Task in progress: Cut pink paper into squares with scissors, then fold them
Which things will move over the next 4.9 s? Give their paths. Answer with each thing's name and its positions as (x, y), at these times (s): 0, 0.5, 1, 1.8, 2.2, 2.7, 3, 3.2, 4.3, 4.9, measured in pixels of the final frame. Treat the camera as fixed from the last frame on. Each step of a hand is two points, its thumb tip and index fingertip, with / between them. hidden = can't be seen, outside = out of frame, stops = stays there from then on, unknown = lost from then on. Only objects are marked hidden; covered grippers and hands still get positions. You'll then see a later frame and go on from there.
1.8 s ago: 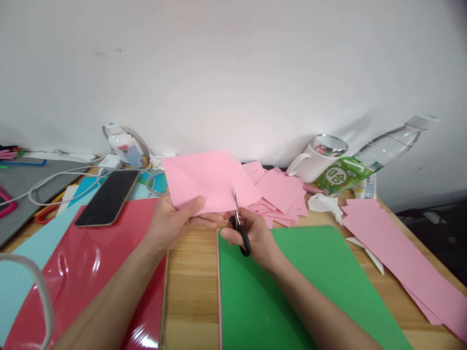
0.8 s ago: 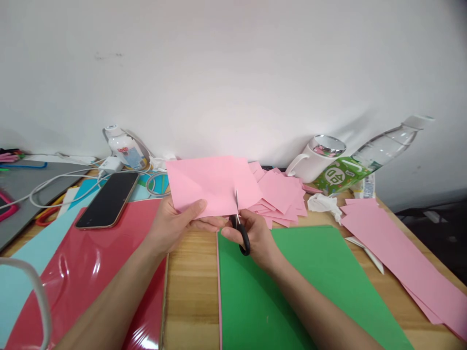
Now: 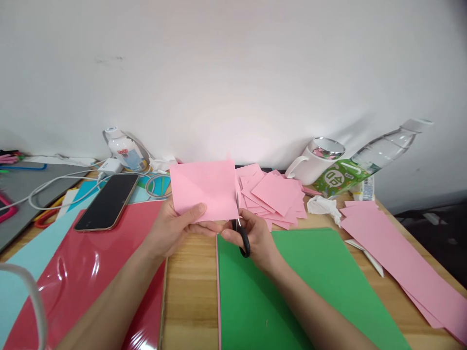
black-handled scissors: (240, 227) (240, 227) (240, 228) (271, 200) (291, 194) (312, 200) (240, 226) (232, 234) (238, 225) (237, 224)
creased pink paper strip: (207, 191) (211, 192) (213, 190) (219, 204) (221, 195) (222, 192) (200, 188) (193, 187) (205, 189) (204, 190)
left hand: (210, 208)/(210, 204) (213, 209)/(213, 204) (209, 207)/(211, 201) (203, 204)/(204, 195) (196, 199)/(200, 191) (197, 198)/(198, 188) (197, 196)/(194, 180) (197, 196)/(193, 176) (207, 203)/(203, 181) (207, 203)/(203, 181)
right hand: (220, 238)/(231, 227) (220, 239)/(229, 226) (220, 242)/(227, 228) (254, 205)/(253, 190) (264, 202)/(270, 182) (290, 189)/(301, 176) (225, 245)/(222, 228) (220, 245)/(214, 236) (222, 237)/(224, 227) (222, 235)/(223, 225)

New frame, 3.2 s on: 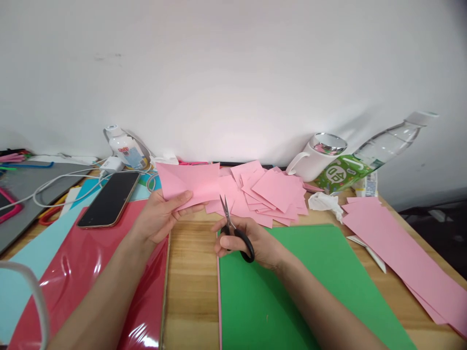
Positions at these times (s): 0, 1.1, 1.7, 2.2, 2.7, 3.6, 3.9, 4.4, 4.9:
black-handled scissors: (231, 229) (237, 220) stops
creased pink paper strip: (192, 184) (204, 185) (203, 187) (204, 187) (204, 186) (206, 188) stops
left hand: (196, 192)/(192, 173) (206, 199)/(202, 178) (206, 199)/(202, 178) (206, 198)/(203, 177) (206, 199)/(202, 177) (207, 201)/(207, 181) (210, 201)/(209, 182) (211, 201)/(209, 182) (211, 201)/(210, 186)
right hand: (219, 240)/(214, 232) (221, 232)/(223, 223) (221, 230)/(223, 221) (219, 231)/(223, 222) (219, 231)/(222, 222) (220, 233)/(223, 221) (221, 232)/(225, 220) (221, 233)/(228, 226) (222, 231)/(230, 225)

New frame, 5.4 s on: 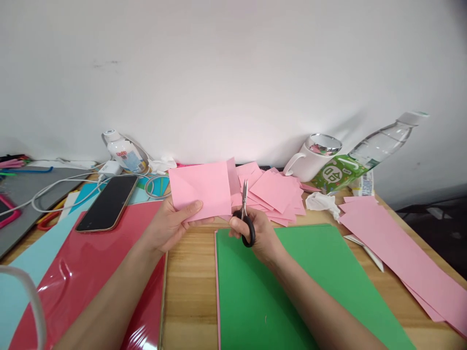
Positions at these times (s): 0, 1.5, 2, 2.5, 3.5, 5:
black-handled scissors: (245, 215) (266, 195) (299, 192) (283, 195) (246, 204) (255, 199)
creased pink paper strip: (204, 191) (226, 182) (222, 191) stops
left hand: (205, 202)/(203, 184) (219, 219)/(226, 192) (206, 211)/(212, 196) (196, 207)/(206, 197) (200, 207)/(212, 194) (197, 198)/(197, 198)
right hand: (227, 217)/(231, 215) (256, 189)/(252, 189) (290, 187)/(299, 182) (271, 190)/(280, 183) (231, 216)/(232, 202) (244, 197)/(241, 197)

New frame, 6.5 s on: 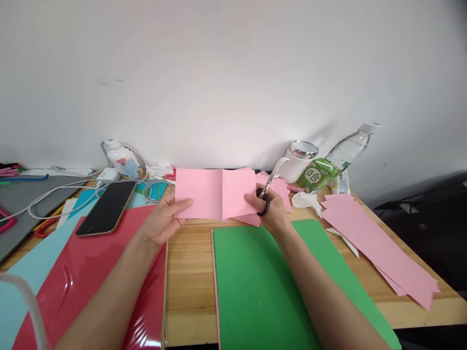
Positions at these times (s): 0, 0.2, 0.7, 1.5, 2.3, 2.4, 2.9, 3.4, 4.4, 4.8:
black-handled scissors: (265, 193) (261, 194) (269, 191) (270, 191) (230, 218) stops
creased pink paper strip: (220, 193) (220, 199) (216, 194) (217, 195) (206, 168) (212, 174) (217, 180) stops
left hand: (195, 199)/(199, 187) (194, 199)/(197, 195) (193, 202)/(197, 195) (194, 206)/(196, 192) (187, 191)/(187, 178) (191, 193)/(193, 185) (194, 196)/(196, 193) (194, 198)/(196, 196) (193, 198)/(195, 201) (193, 197)/(195, 203)
right hand: (248, 196)/(250, 187) (246, 198)/(251, 189) (250, 196)/(258, 187) (252, 195)/(259, 186) (218, 238)/(217, 219) (218, 238)/(216, 220) (216, 231)/(215, 218) (216, 229)/(215, 218) (214, 229)/(216, 221) (215, 228)/(217, 221)

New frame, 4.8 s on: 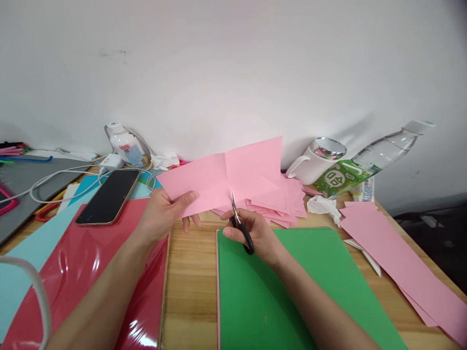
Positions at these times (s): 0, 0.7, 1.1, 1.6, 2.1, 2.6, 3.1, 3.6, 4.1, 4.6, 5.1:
creased pink paper strip: (226, 177) (226, 177) (229, 180) (228, 179) (228, 178) (230, 183) (231, 183) (231, 185) stops
left hand: (199, 194)/(201, 201) (200, 196)/(201, 206) (204, 198)/(202, 208) (204, 198)/(202, 208) (204, 198)/(201, 207) (207, 201)/(204, 203) (206, 200)/(202, 207) (207, 201)/(205, 206) (209, 202)/(205, 211) (209, 203)/(205, 210) (210, 202)/(207, 205)
right hand: (222, 232)/(223, 222) (223, 232)/(224, 222) (223, 233)/(224, 220) (223, 230)/(225, 223) (223, 229)/(226, 224) (222, 232)/(227, 220) (222, 229)/(225, 221) (221, 234)/(229, 224) (222, 231)/(232, 226) stops

